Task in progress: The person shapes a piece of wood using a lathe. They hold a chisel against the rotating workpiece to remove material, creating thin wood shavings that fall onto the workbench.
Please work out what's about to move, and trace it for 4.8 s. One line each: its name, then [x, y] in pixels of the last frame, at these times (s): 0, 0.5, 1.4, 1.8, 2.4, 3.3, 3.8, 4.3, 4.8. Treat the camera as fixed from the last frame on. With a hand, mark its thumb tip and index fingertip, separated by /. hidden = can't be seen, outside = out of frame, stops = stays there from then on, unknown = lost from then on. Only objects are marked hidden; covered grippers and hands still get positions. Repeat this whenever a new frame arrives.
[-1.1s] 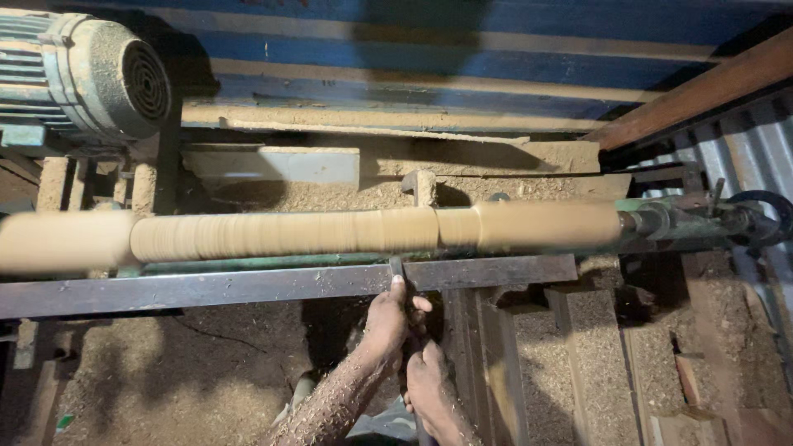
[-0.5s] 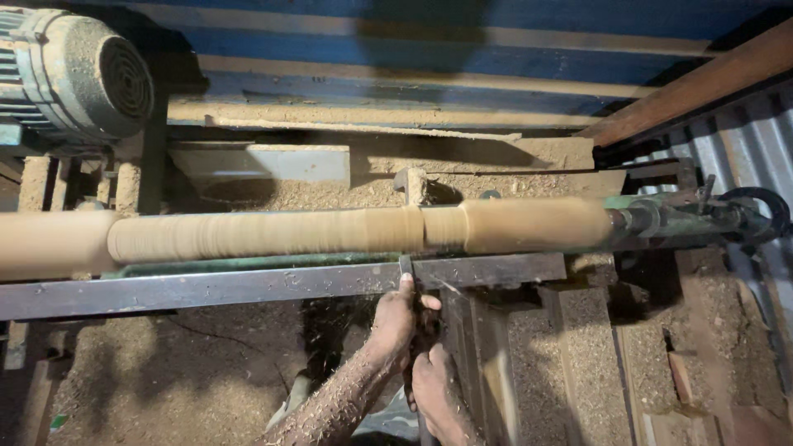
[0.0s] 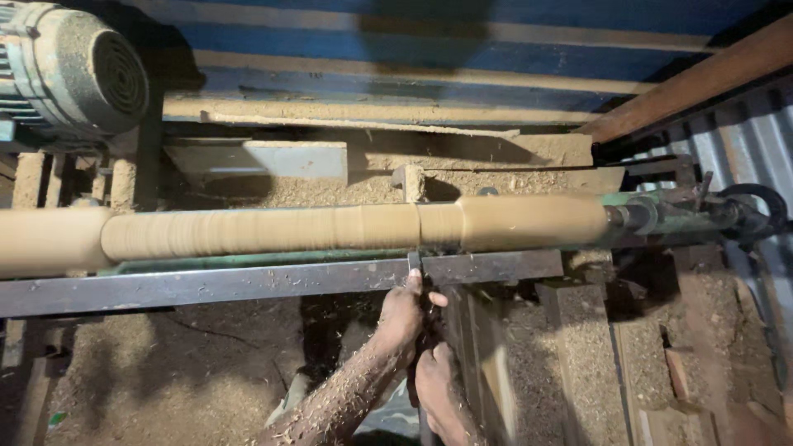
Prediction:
metal woodturning chisel: [421, 337] [411, 341] [376, 335] [396, 335] [421, 336] [370, 340] [333, 342] [324, 343] [384, 332]
left hand: [412, 273]/[439, 295] [398, 277]/[422, 307] [357, 278]/[381, 306] [377, 276]/[409, 307] [415, 274]/[439, 303] [363, 278]/[382, 307] [323, 284]/[342, 311] [305, 283]/[329, 310] [357, 279]/[392, 301]
right hand: [428, 350]/[427, 347] [416, 354]/[411, 355] [387, 352]/[375, 334] [404, 337]/[388, 339] [424, 365]/[424, 367] [376, 353]/[367, 346] [348, 365]/[342, 352] [335, 359]/[330, 345] [397, 347]/[385, 334]

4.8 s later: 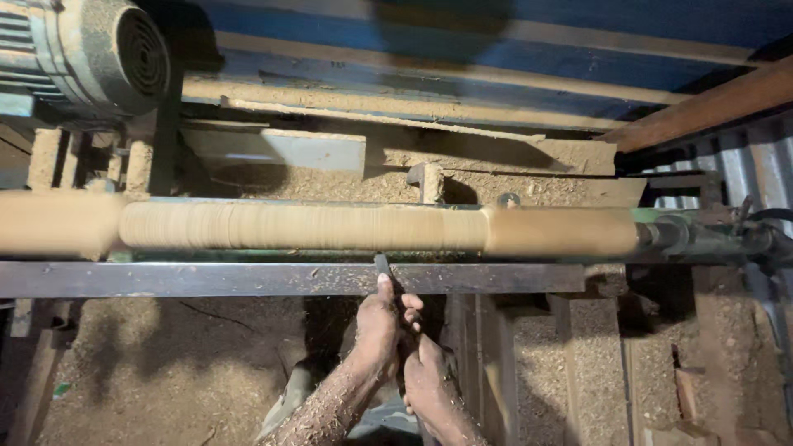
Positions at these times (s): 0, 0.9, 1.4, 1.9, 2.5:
metal woodturning chisel: [404, 334] [425, 338] [411, 338] [472, 337] [414, 341]
left hand: [381, 279]/[414, 305] [429, 280]/[446, 306] [405, 280]/[432, 308] [464, 279]/[496, 308] [414, 281]/[428, 310]
right hand: [417, 351]/[403, 336] [419, 363]/[419, 368] [430, 384]/[435, 369] [475, 357]/[471, 352] [419, 399]/[424, 392]

